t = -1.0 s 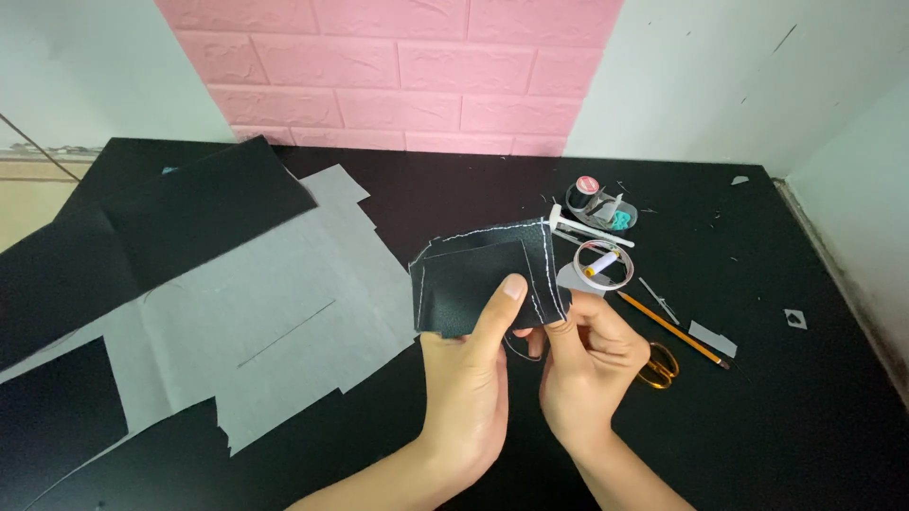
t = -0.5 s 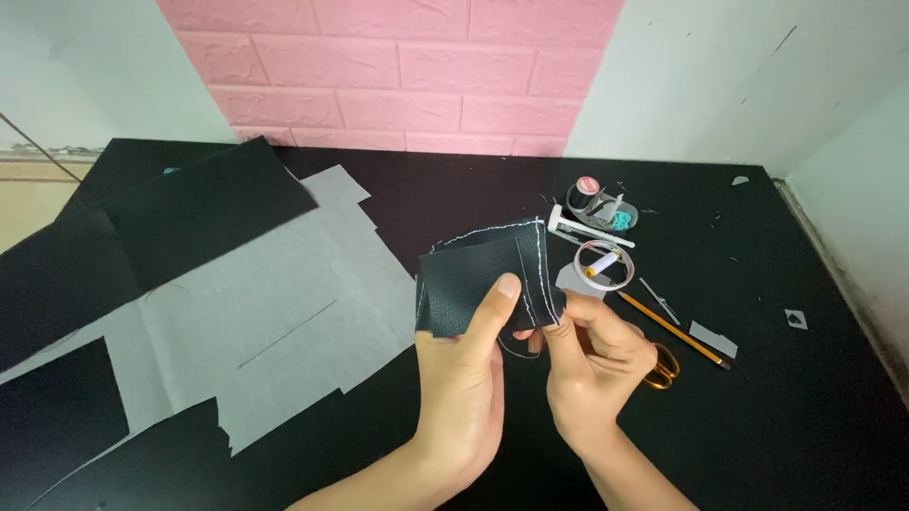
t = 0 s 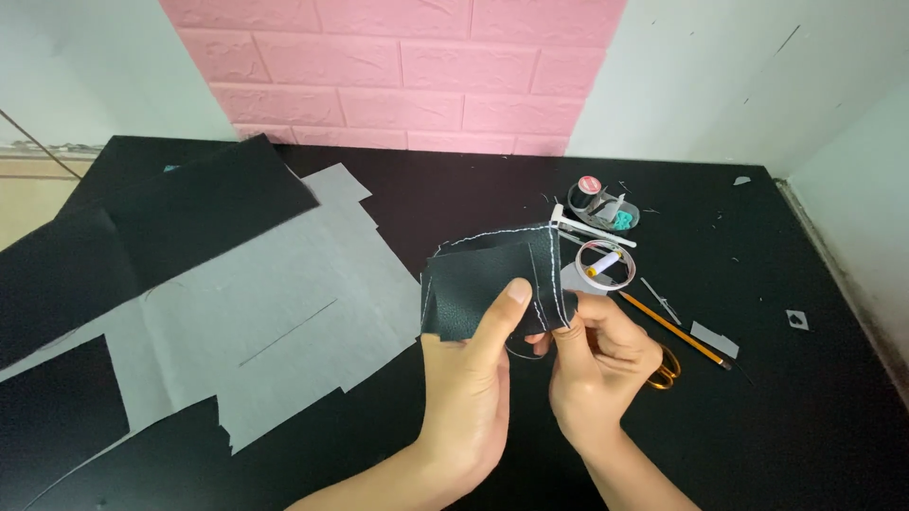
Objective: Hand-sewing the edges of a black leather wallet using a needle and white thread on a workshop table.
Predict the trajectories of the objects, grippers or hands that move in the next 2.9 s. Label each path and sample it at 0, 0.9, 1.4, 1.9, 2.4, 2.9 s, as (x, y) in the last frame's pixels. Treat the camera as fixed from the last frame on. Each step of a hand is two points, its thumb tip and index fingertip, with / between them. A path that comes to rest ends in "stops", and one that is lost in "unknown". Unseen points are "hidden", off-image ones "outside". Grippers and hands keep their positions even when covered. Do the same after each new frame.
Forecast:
left hand: (523, 285)/(517, 293) (526, 288)/(510, 315) (519, 287)/(504, 320) (513, 281)/(500, 320) (523, 291)/(512, 309) (515, 291)/(508, 310)
right hand: (557, 305)/(545, 318) (548, 314)/(544, 324) (539, 322)/(531, 329) (530, 320)/(521, 345) (552, 314)/(536, 333) (536, 320)/(529, 334)

